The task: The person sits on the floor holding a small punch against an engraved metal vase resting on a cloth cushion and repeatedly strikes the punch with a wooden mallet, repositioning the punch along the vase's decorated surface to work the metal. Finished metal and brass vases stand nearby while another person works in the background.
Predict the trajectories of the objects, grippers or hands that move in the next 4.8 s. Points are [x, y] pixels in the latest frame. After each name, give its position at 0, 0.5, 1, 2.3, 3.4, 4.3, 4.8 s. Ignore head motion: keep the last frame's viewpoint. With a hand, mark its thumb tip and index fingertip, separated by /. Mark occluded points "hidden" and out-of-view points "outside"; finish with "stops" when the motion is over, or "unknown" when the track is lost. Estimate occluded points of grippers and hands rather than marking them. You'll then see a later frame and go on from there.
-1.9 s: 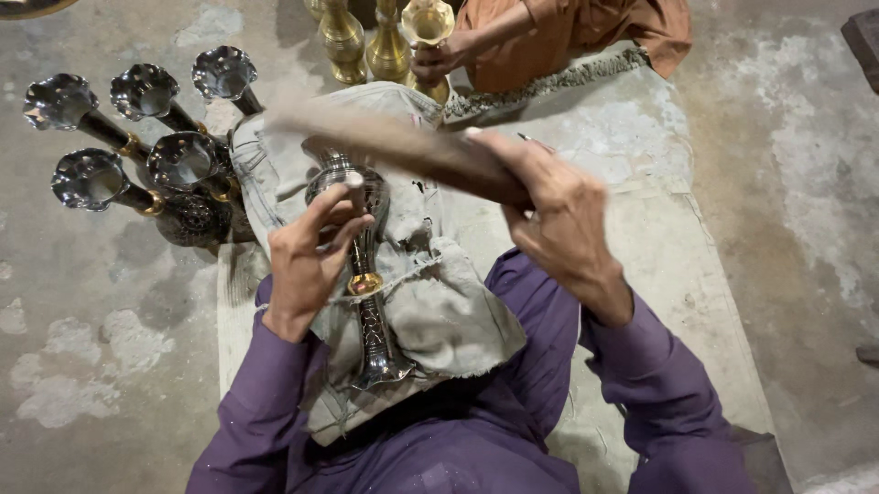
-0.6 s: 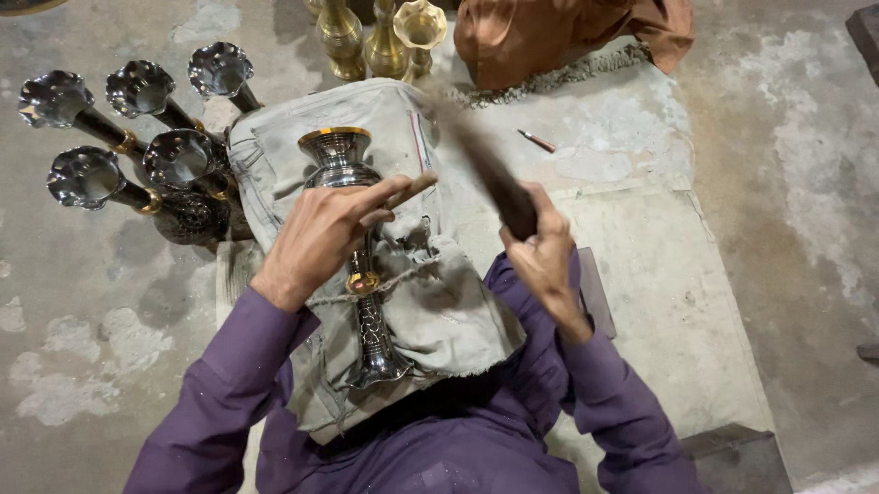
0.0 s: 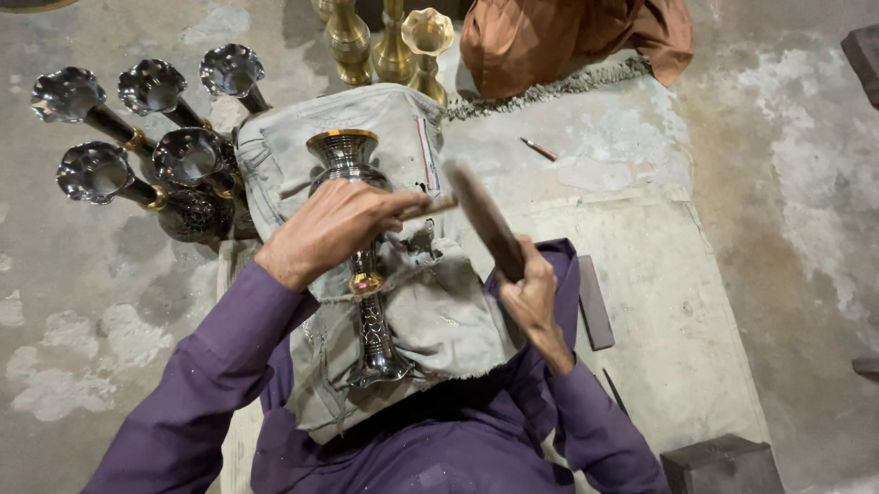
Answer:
wooden mallet stick: [489, 226] [530, 213] [553, 202] [519, 185] [401, 172] [406, 195] [416, 172]
small engraving punch: [422, 209] [423, 210] [420, 209] [401, 195] [346, 214] hidden hidden
left hand: [397, 221]/[426, 191] [396, 218]/[428, 192] [392, 220]/[422, 192] [385, 222]/[390, 184] [366, 223]/[345, 199] [371, 211]/[358, 199] [373, 204]/[366, 169]
right hand: [501, 264]/[507, 240] [498, 255]/[508, 231] [501, 244]/[510, 224] [512, 218]/[504, 184] [492, 226]/[492, 174] [501, 212]/[484, 169] [504, 219]/[500, 173]

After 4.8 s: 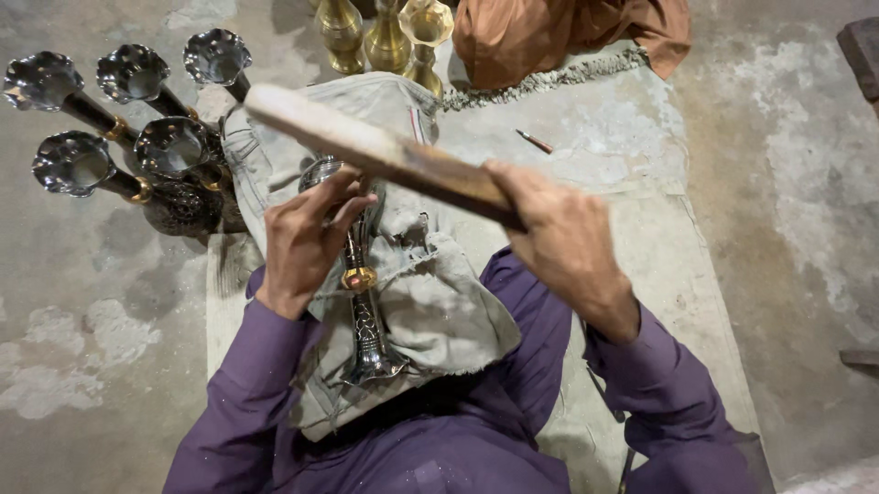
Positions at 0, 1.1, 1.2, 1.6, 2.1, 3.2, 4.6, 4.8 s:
wooden mallet stick: [409, 162] [507, 162] [467, 172] [511, 223] [514, 199] [526, 203] [511, 149] [447, 148]
small engraving punch: hidden [400, 182] [404, 180] [417, 193] [422, 196] [416, 194] [390, 184] [389, 184]
left hand: [365, 195]/[358, 159] [385, 207]/[396, 167] [388, 207]/[401, 165] [389, 207]/[416, 177] [399, 209]/[425, 182] [386, 204]/[415, 178] [380, 206]/[383, 170] [381, 207]/[382, 170]
right hand: [499, 211]/[495, 163] [498, 235]/[513, 199] [506, 237]/[515, 198] [492, 252]/[505, 225] [504, 252]/[520, 233] [504, 239]/[514, 219] [525, 189]/[533, 134] [535, 192]/[516, 138]

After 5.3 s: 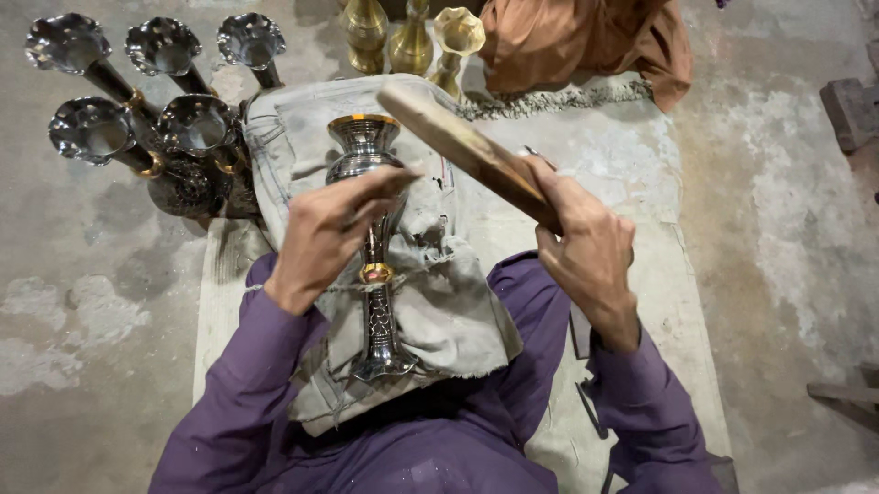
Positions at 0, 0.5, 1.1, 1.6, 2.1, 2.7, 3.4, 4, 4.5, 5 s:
wooden mallet stick: [481, 159] [564, 223] [440, 132] [430, 125] [441, 144] [568, 136] [457, 222] [487, 215] [499, 187] [540, 124]
small engraving punch: [398, 184] [364, 157] [371, 166] [374, 174] [383, 170] [416, 176] [432, 190] [436, 201] [433, 186] [412, 174]
left hand: [387, 203]/[392, 166] [378, 185]/[361, 140] [374, 186]/[360, 149] [383, 193]/[372, 159] [383, 191]/[376, 153] [399, 200]/[414, 161] [407, 205]/[432, 175] [404, 200]/[443, 183] [406, 199]/[432, 171] [397, 193]/[406, 160]
right hand: [548, 226]/[533, 161] [459, 287]/[469, 272] [524, 196]/[530, 131] [525, 183]/[522, 122] [525, 180]/[512, 131] [528, 231]/[540, 190] [487, 272]/[496, 222] [497, 266]/[507, 247] [515, 250]/[533, 218] [538, 209]/[571, 161]

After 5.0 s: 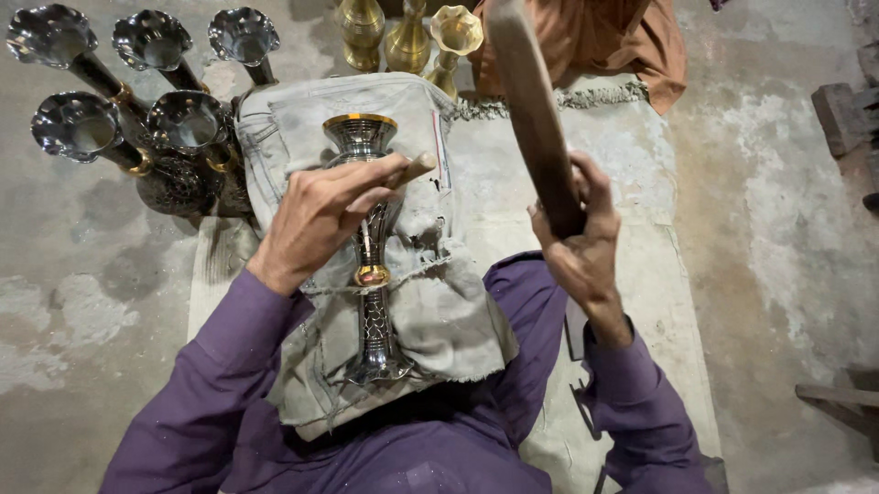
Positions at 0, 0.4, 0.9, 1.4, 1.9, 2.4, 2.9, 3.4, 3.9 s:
wooden mallet stick: [537, 123] [548, 118] [535, 110] [543, 112] [497, 132] [466, 145] [521, 205] [450, 159] [404, 113]
small engraving punch: [408, 173] [407, 173] [399, 179] [396, 175] [390, 173] [356, 165] [363, 142] [356, 146] [342, 157]
left hand: [392, 193]/[402, 159] [393, 197]/[396, 157] [392, 196]/[391, 161] [390, 199]/[387, 162] [385, 198]/[382, 158] [359, 178]/[353, 151] [370, 174]/[359, 126] [370, 174]/[348, 128] [359, 175]/[332, 133]
right hand: [535, 209]/[568, 161] [550, 204]/[551, 141] [531, 201]/[527, 142] [527, 181]/[530, 130] [510, 180]/[513, 132] [542, 209]/[531, 160] [455, 279]/[467, 266] [517, 201]/[495, 149] [492, 108]/[453, 62]

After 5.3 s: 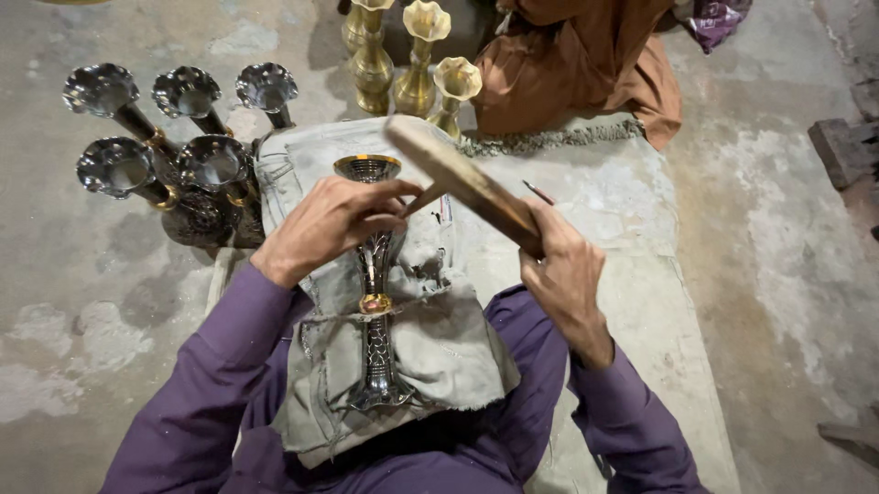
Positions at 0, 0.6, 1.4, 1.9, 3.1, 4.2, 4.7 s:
wooden mallet stick: [472, 189] [494, 225] [562, 230] [597, 155] [485, 167] [549, 150] [516, 181]
small engraving punch: [422, 200] [438, 214] [441, 220] [419, 193] [393, 199] [396, 204] [349, 160]
left hand: [407, 219]/[425, 182] [414, 229]/[443, 201] [419, 228]/[446, 200] [405, 219]/[418, 173] [394, 222]/[387, 182] [391, 231]/[385, 193] [374, 192]/[348, 150]
right hand: [524, 243]/[526, 204] [511, 282]/[522, 237] [519, 275]/[538, 245] [556, 239]/[592, 189] [556, 198]/[543, 144] [560, 208]/[555, 149] [559, 239]/[548, 179]

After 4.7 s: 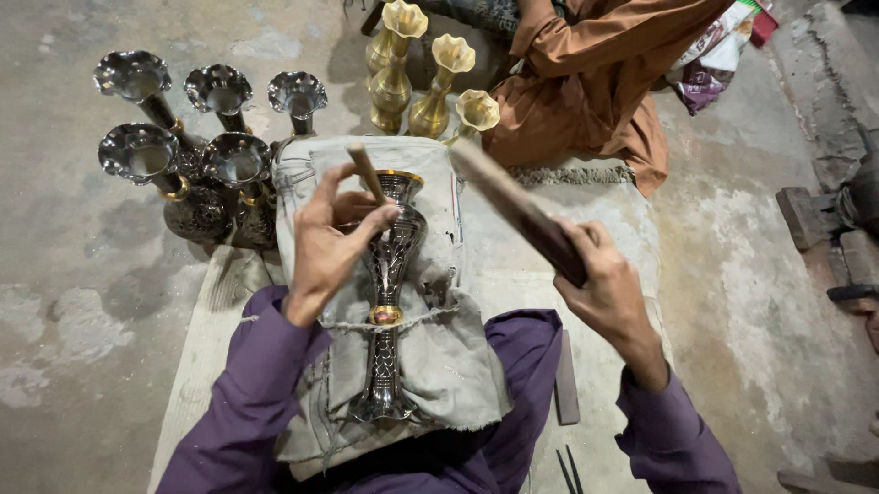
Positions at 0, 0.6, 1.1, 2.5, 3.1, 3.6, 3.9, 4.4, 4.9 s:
wooden mallet stick: [525, 214] [506, 158] [519, 166] [560, 202] [498, 269] [522, 245] [551, 228] [578, 186] [573, 141]
small engraving punch: [368, 176] [397, 190] [399, 190] [442, 206] [447, 210] [454, 222] [453, 214] [438, 199] [432, 190]
left hand: [389, 210]/[369, 166] [411, 215]/[392, 171] [410, 212]/[397, 174] [422, 235]/[441, 190] [424, 234]/[458, 193] [430, 239]/[462, 206] [430, 236]/[461, 195] [419, 228]/[437, 179] [418, 222]/[425, 177]
right hand: [560, 274]/[556, 216] [568, 211]/[566, 146] [555, 170]/[529, 118] [556, 268]/[564, 211] [515, 309]/[521, 258] [551, 291]/[570, 246] [555, 276]/[580, 230] [566, 243]/[586, 191] [582, 213]/[587, 146]

